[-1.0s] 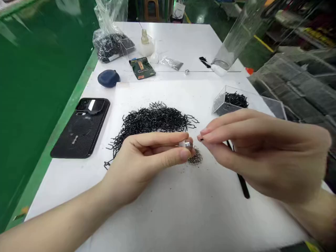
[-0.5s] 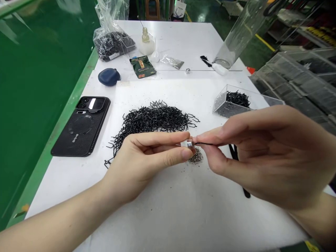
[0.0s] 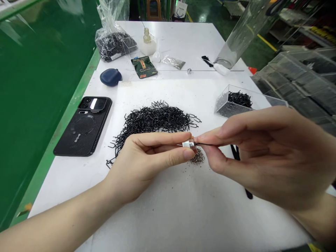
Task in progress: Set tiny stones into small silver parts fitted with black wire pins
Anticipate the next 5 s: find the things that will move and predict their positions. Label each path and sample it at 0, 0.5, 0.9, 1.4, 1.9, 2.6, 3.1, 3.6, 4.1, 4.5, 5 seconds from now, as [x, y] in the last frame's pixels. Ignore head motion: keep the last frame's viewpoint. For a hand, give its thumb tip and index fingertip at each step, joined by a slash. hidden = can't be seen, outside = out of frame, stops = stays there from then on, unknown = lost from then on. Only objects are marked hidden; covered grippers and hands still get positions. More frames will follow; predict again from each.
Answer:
small silver metal block: [188, 144] [190, 149] [194, 152] [195, 154] [191, 152] [186, 151] [191, 168] [195, 182] [199, 194] stops
black wire pin: [203, 144] [204, 149] [203, 153] [204, 153] [205, 151] [217, 132] [215, 134] [216, 132] [216, 137] [216, 143] [220, 134]
left hand: [212, 153]/[195, 137] [210, 165]/[193, 144] [218, 170]/[198, 147] [222, 174]/[203, 149] [217, 172]/[201, 149] [203, 159]/[210, 143] [205, 200]/[207, 207] [195, 186]/[224, 139] [172, 162]/[237, 147] [169, 161]/[239, 154] [171, 159]/[240, 141]
right hand: [203, 145]/[208, 150] [204, 145]/[208, 154] [205, 147]/[209, 161] [206, 149]/[207, 155] [204, 149]/[214, 152] [210, 133]/[236, 126] [203, 139]/[236, 128] [206, 137]/[241, 127] [205, 141]/[238, 139] [205, 146]/[235, 145] [207, 141]/[248, 130]

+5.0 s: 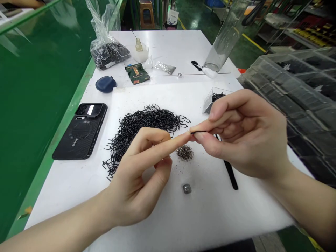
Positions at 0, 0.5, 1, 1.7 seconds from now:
left hand: [160, 157]/[209, 136] [165, 159]/[197, 134] [166, 163]/[207, 138] [173, 151]/[162, 170]
right hand: [190, 139]/[217, 127] [189, 136]/[214, 123] [188, 135]/[211, 125] [224, 88]/[225, 88]

